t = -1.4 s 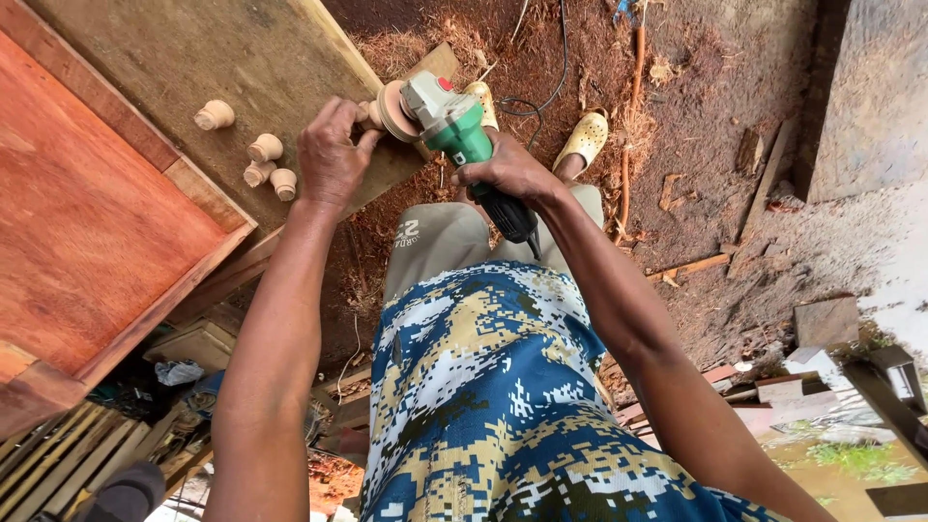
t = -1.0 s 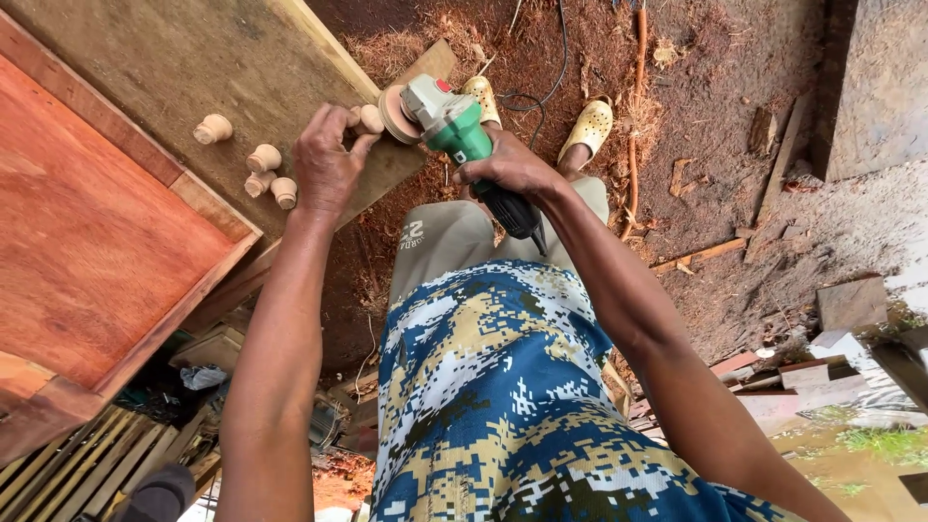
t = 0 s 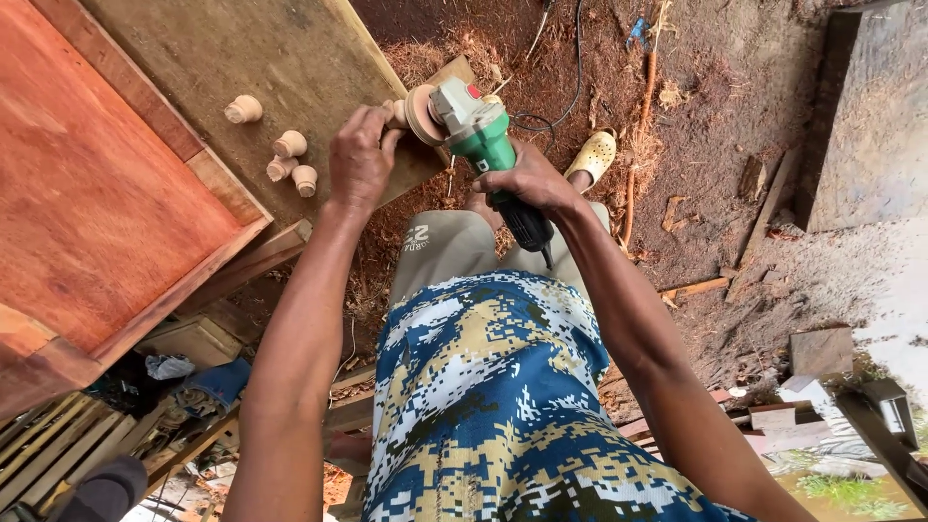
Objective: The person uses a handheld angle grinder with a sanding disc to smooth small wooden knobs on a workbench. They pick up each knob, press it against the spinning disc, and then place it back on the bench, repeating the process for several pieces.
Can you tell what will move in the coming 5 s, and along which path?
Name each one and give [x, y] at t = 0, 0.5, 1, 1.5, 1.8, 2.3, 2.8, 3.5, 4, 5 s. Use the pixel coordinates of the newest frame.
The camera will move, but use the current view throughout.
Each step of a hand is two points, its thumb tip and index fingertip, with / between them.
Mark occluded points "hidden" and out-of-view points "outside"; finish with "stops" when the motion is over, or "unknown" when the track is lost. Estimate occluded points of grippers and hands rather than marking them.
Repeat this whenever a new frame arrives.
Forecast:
green angle grinder: [486, 145] [481, 141] [485, 143] [489, 138] [485, 139] [484, 140] [503, 137] [489, 143] [482, 144] [504, 136]
right hand: [478, 187]/[483, 161] [476, 184]/[479, 159] [478, 183]/[481, 156] [483, 174]/[487, 151] [479, 177]/[481, 151] [476, 180]/[481, 153] [493, 174]/[498, 150] [483, 183]/[487, 158] [479, 183]/[481, 159] [493, 174]/[499, 153]

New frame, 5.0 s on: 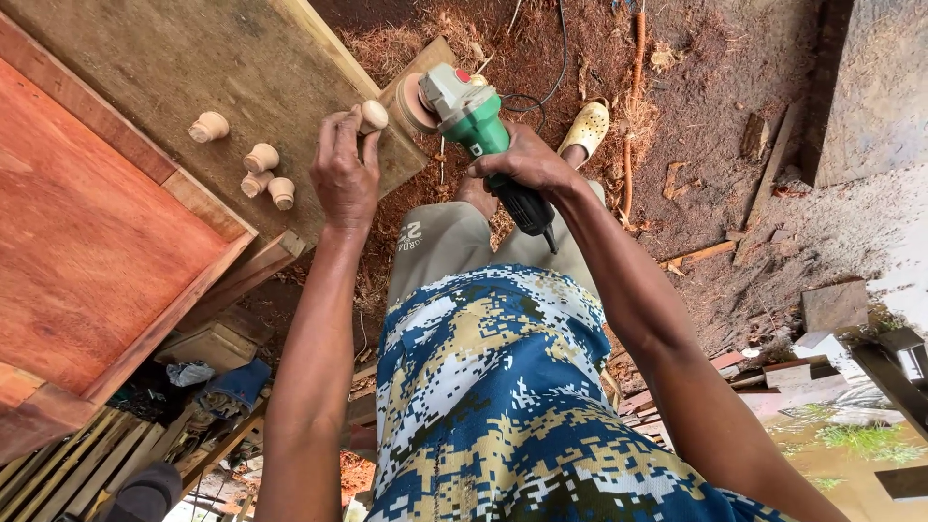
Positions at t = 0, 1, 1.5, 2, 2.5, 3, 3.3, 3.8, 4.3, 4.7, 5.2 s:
green angle grinder: [480, 129] [460, 135] [465, 131] [471, 135] [464, 141] [467, 145] [468, 145] [475, 138] [589, 191] [602, 207] [507, 187]
small wooden knob: [371, 116] [369, 118] [373, 118] [374, 119] [369, 120] [371, 120] [371, 119] [374, 120] [394, 316] [377, 258] [383, 132]
left hand: [375, 138]/[360, 120] [371, 139]/[358, 112] [374, 137]/[358, 112] [374, 138]/[358, 112] [370, 143]/[357, 118] [372, 146]/[358, 117] [373, 143]/[358, 115] [374, 138]/[360, 112] [420, 324]/[376, 305] [399, 269]/[357, 250] [385, 150]/[374, 131]
right hand: [471, 171]/[477, 147] [456, 180]/[458, 144] [462, 173]/[464, 144] [462, 177]/[464, 148] [456, 184]/[460, 151] [457, 189]/[461, 154] [459, 188]/[463, 156] [467, 178]/[471, 148] [563, 227]/[575, 202] [577, 246]/[591, 215] [481, 241]/[494, 207]

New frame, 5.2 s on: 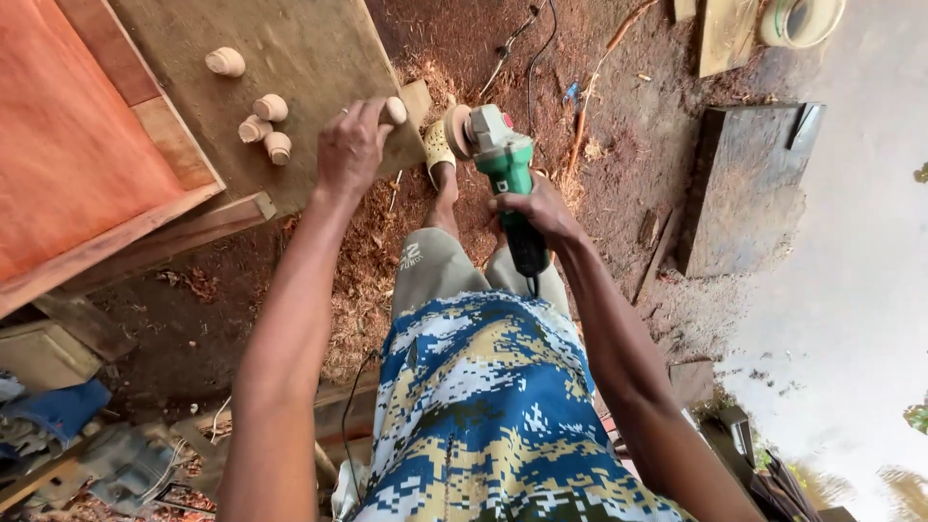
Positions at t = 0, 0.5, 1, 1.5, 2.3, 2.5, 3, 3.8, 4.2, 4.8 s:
green angle grinder: [508, 174] [480, 146] [470, 143] [470, 141] [472, 149] [473, 147] [471, 142] stops
right hand: [476, 216]/[488, 192] [465, 178]/[475, 158] [458, 175]/[465, 158] [457, 170]/[465, 156] [459, 181]/[469, 167] [461, 177]/[473, 166] [460, 172]/[466, 157] stops

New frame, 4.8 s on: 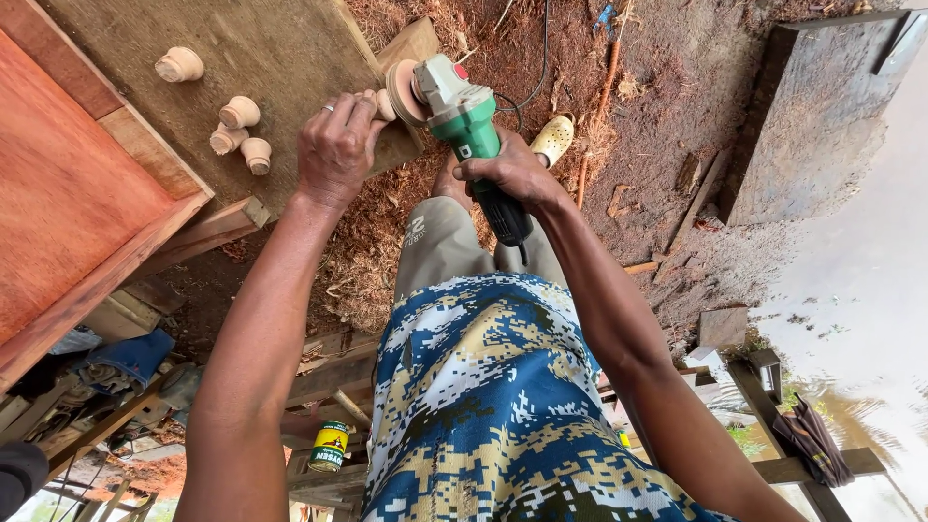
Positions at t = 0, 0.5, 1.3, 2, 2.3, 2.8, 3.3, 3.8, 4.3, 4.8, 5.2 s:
green angle grinder: [470, 133] [473, 141] [468, 140] [474, 146] [468, 152] [469, 152] [520, 155] [659, 247] [689, 250] [709, 237] [704, 236]
small wooden knob: [381, 104] [380, 103] [378, 104] [381, 104] [378, 104] [378, 103] [397, 133] [466, 342] [469, 367] [444, 268] [225, 148]
left hand: [386, 122]/[370, 98] [382, 121]/[369, 100] [380, 122]/[371, 104] [383, 122]/[370, 100] [378, 120]/[370, 97] [380, 125]/[367, 98] [400, 146]/[380, 122] [480, 347]/[455, 360] [486, 365]/[448, 386] [441, 273]/[444, 251] [231, 157]/[239, 131]
right hand: [457, 173]/[467, 151] [459, 183]/[469, 155] [456, 180]/[464, 155] [460, 184]/[469, 161] [450, 190]/[455, 161] [453, 190]/[458, 164] [495, 189]/[505, 162] [611, 272]/[630, 247] [640, 276]/[661, 248] [670, 263]/[684, 233] [662, 262]/[679, 230]

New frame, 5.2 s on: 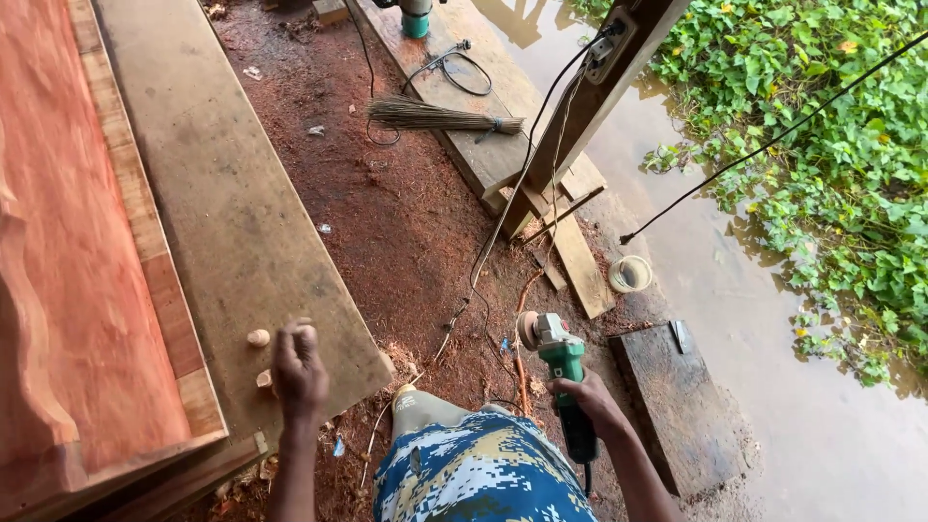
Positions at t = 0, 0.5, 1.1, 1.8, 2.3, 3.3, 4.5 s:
green angle grinder: [564, 370] [543, 369] [536, 369] [507, 363] [507, 376] [478, 362] [441, 371]
small wooden knob: [303, 328] [249, 302] [251, 313] stops
small wooden knob: [282, 388] [282, 388] [282, 388] [284, 391] [346, 359] [379, 352] [375, 359]
left hand: [306, 330]/[309, 325] [239, 305]/[245, 304] [257, 300]/[224, 280] [288, 385]/[274, 398] [349, 372]/[344, 351] [375, 368]/[372, 358] [375, 373]/[363, 358]
right hand: [548, 388]/[554, 377] [525, 384]/[532, 379] [520, 381]/[527, 375] [485, 388]/[496, 374] [495, 399]/[498, 383] [467, 384]/[467, 367] [439, 389]/[437, 380]

